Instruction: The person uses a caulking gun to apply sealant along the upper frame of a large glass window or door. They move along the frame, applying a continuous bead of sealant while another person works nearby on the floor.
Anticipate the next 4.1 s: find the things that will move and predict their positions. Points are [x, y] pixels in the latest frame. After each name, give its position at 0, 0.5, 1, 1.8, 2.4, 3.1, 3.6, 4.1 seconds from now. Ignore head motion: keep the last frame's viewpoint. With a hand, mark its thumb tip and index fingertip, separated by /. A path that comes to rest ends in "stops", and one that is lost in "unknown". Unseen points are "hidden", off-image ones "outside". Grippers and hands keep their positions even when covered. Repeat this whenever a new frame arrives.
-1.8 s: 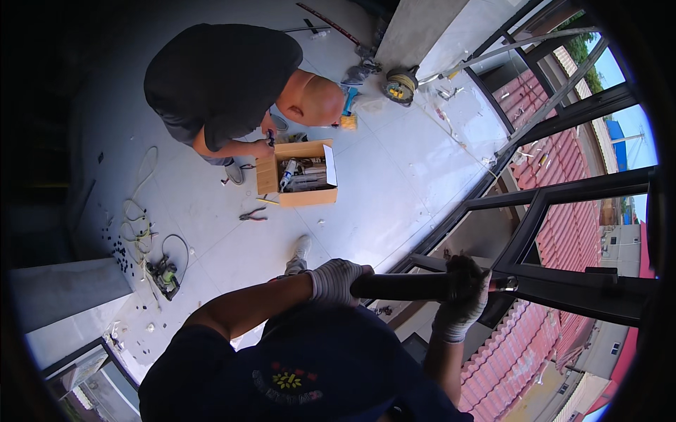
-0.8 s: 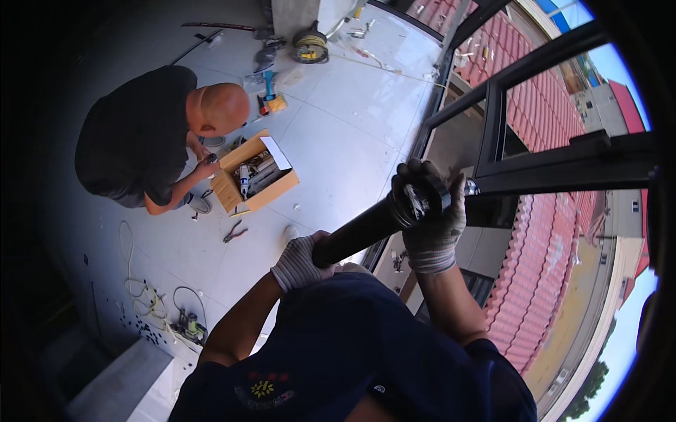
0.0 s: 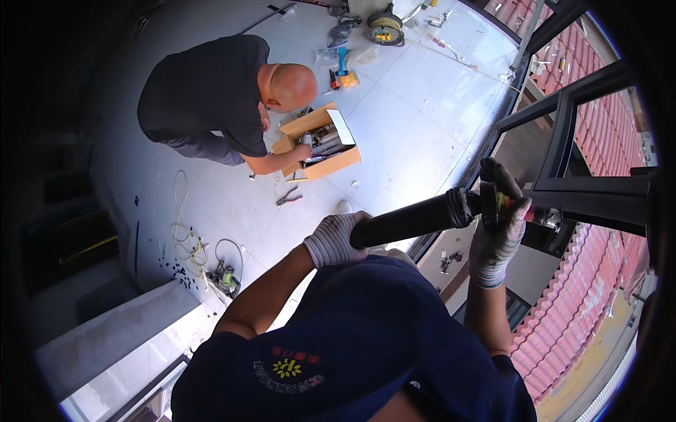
black caulking gun: [401, 223] [381, 190] [406, 146] [419, 100] [417, 97] [410, 97] [426, 95] [445, 97]
black cap with red and yellow nozzle: [512, 210] [518, 157] [525, 114] [582, 159] [578, 157] [571, 161] [576, 158] [565, 156]
crushed black empty sealant pack: [468, 205] [430, 166] [456, 130] [446, 80] [444, 76] [437, 75] [452, 76] [479, 73]
left hand: [366, 248]/[370, 225] [356, 219]/[355, 196] [371, 170]/[372, 150] [411, 127]/[405, 112] [414, 124]/[407, 104] [405, 127]/[395, 109] [422, 123]/[410, 102] [431, 120]/[416, 109]
right hand: [529, 203]/[500, 167] [521, 146]/[488, 135] [530, 101]/[506, 99] [578, 154]/[570, 157] [567, 154]/[561, 165] [563, 154]/[556, 160] [572, 154]/[563, 163] [562, 156]/[555, 178]

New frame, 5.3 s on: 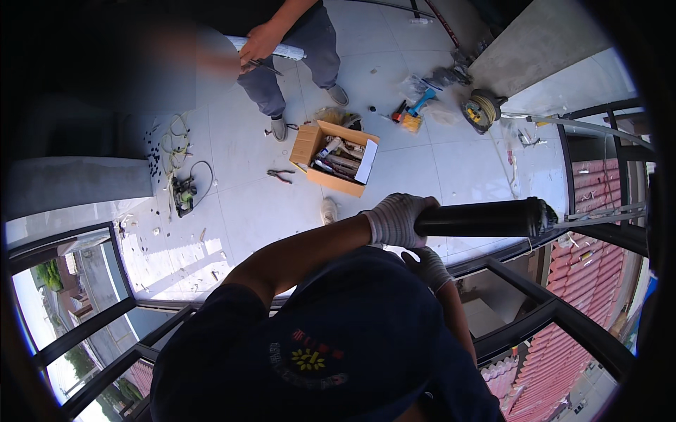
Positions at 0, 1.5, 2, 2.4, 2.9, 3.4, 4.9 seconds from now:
black caulking gun: [465, 220] [467, 186] [469, 170] [473, 169] [492, 192] [465, 228] [440, 200]
crushed black empty sealant pack: [546, 216] [599, 201] [614, 213] [610, 203] [611, 234] [592, 307] [532, 262]
left hand: [425, 238]/[435, 215] [504, 212]/[497, 170] [512, 199]/[508, 184] [513, 207]/[507, 162] [507, 218]/[506, 177] [468, 251]/[478, 215] [454, 213]/[461, 188]
right hand: [403, 257]/[406, 247] [423, 247]/[413, 242] [420, 245]/[417, 235] [413, 248]/[412, 237] [438, 238]/[443, 221] [491, 280]/[533, 225] [472, 251]/[480, 246]

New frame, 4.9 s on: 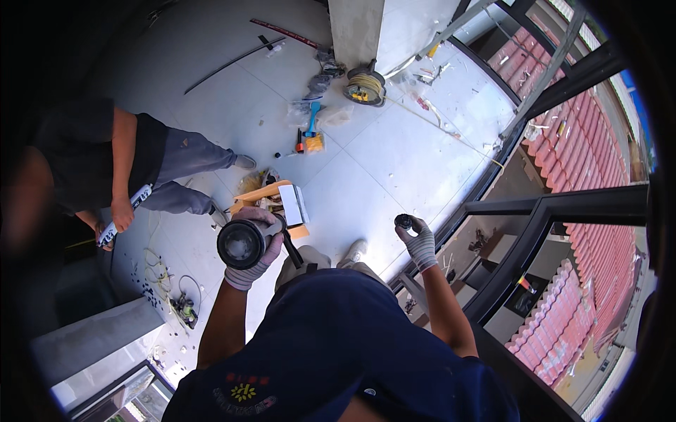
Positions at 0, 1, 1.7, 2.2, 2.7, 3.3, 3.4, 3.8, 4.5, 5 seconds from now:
black caulking gun: [251, 241] [237, 113] [253, 138] [269, 163] [270, 162] [245, 125] [277, 149] [284, 101] [293, 85] [287, 62]
crushed black empty sealant pack: [405, 222] [336, 109] [283, 140] [279, 157] [275, 139] stops
left hand: [281, 238]/[263, 218] [260, 110]/[244, 94] [260, 130]/[251, 140] [275, 157]/[267, 164] [276, 155]/[268, 162] [257, 116]/[245, 123] [253, 104]/[240, 111] [257, 63]/[238, 68] [357, 123]/[308, 150] [371, 123]/[328, 151]
right hand: [396, 230]/[405, 219] [339, 118]/[340, 114] [287, 144]/[283, 139] [284, 159]/[278, 153] [279, 142]/[275, 134] [325, 144]/[324, 143] [320, 135]/[318, 133] [318, 113]/[315, 115] [342, 145]/[332, 147] [341, 137]/[333, 143]

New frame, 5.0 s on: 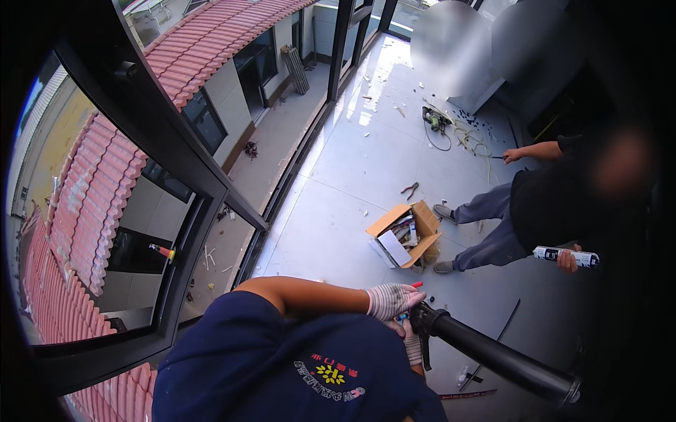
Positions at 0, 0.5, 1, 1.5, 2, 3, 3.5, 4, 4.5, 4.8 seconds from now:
black caulking gun: [481, 348] [476, 340] [472, 344] [472, 350] [473, 348] [507, 343] [508, 272] [498, 265] [516, 266] [516, 265]
left hand: [398, 336]/[424, 295] [412, 298]/[427, 280] [431, 284]/[421, 288] [431, 285]/[422, 289] [429, 289]/[419, 290] [411, 252]/[414, 229] [486, 310]/[491, 273] [495, 292]/[494, 275] [502, 290]/[501, 271] [501, 290]/[501, 271]
right hand: [402, 319]/[404, 312] [393, 321]/[393, 317] [395, 313]/[400, 303] [402, 322]/[408, 306] [402, 316]/[410, 306] [424, 319]/[427, 313] [428, 294]/[431, 292] [434, 294]/[433, 292] [437, 292]/[440, 289] [440, 287]/[443, 283]

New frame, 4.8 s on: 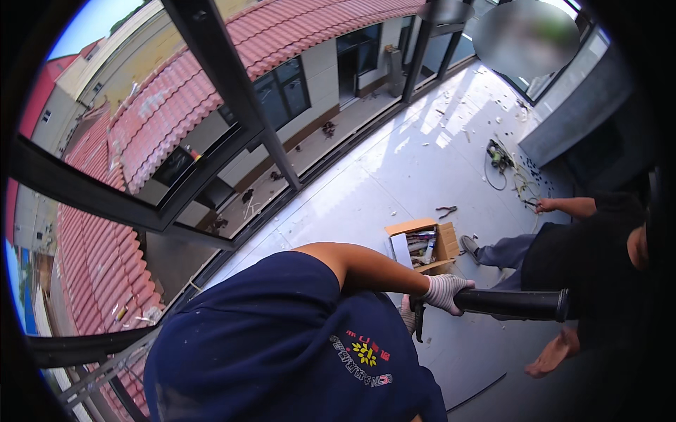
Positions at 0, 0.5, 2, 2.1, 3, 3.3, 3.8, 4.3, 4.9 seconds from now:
black caulking gun: [494, 303] [401, 197] [201, 234] [204, 230] [218, 199] [222, 190] [223, 179] [229, 181] [231, 179]
black cap with red and yellow nozzle: [194, 154] [194, 154] [191, 149] [188, 147] [110, 165] [115, 160] [126, 144] [129, 136] [121, 131]
left hand: [459, 315]/[469, 295] [392, 238]/[391, 214] [208, 230]/[200, 228] [208, 228]/[201, 227] [223, 210]/[216, 205] [225, 205]/[218, 198] [222, 205]/[222, 195] [227, 203]/[226, 196] [229, 201]/[228, 194]
right hand: [409, 292]/[416, 292] [361, 269]/[364, 258] [201, 154]/[204, 152] [199, 151]/[202, 150] [153, 157]/[154, 156] [163, 173]/[161, 141] [173, 156]/[167, 121] [182, 155]/[177, 125] [174, 154]/[172, 123]

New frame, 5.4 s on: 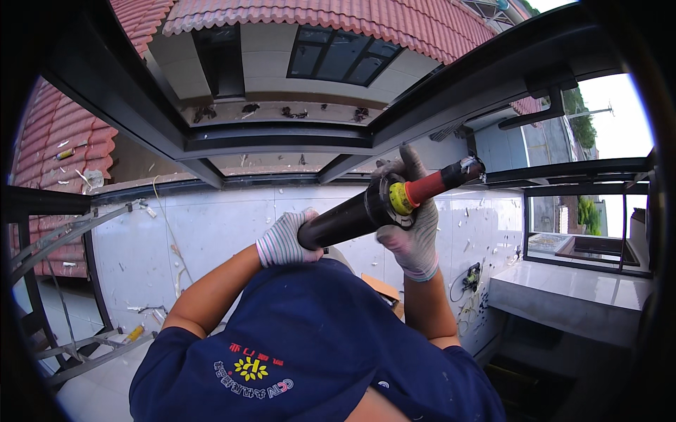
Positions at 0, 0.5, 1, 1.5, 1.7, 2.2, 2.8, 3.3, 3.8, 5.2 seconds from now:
black caulking gun: [338, 224] [338, 228] [329, 227] [332, 226] [328, 231] [317, 233] [314, 241] [315, 245] [343, 233] [486, 224]
black cap with red and yellow nozzle: [420, 190] [419, 205] [400, 216] [393, 211] [382, 222] [349, 238] [321, 242] [325, 247] [341, 234] [485, 159]
left hand: [319, 254]/[322, 231] [320, 254]/[320, 230] [318, 247]/[318, 221] [319, 246]/[319, 222] [318, 250]/[320, 224] [316, 248]/[316, 226] [311, 229]/[321, 236] [309, 249]/[314, 248] [339, 239]/[342, 231] [501, 183]/[488, 188]
right hand: [378, 237]/[405, 148] [377, 259]/[408, 160] [347, 259]/[393, 166] [348, 249]/[384, 163] [340, 258]/[372, 174] [318, 248]/[337, 195] [309, 250]/[324, 218] [314, 253]/[329, 227] [347, 247]/[369, 229] [482, 274]/[489, 273]

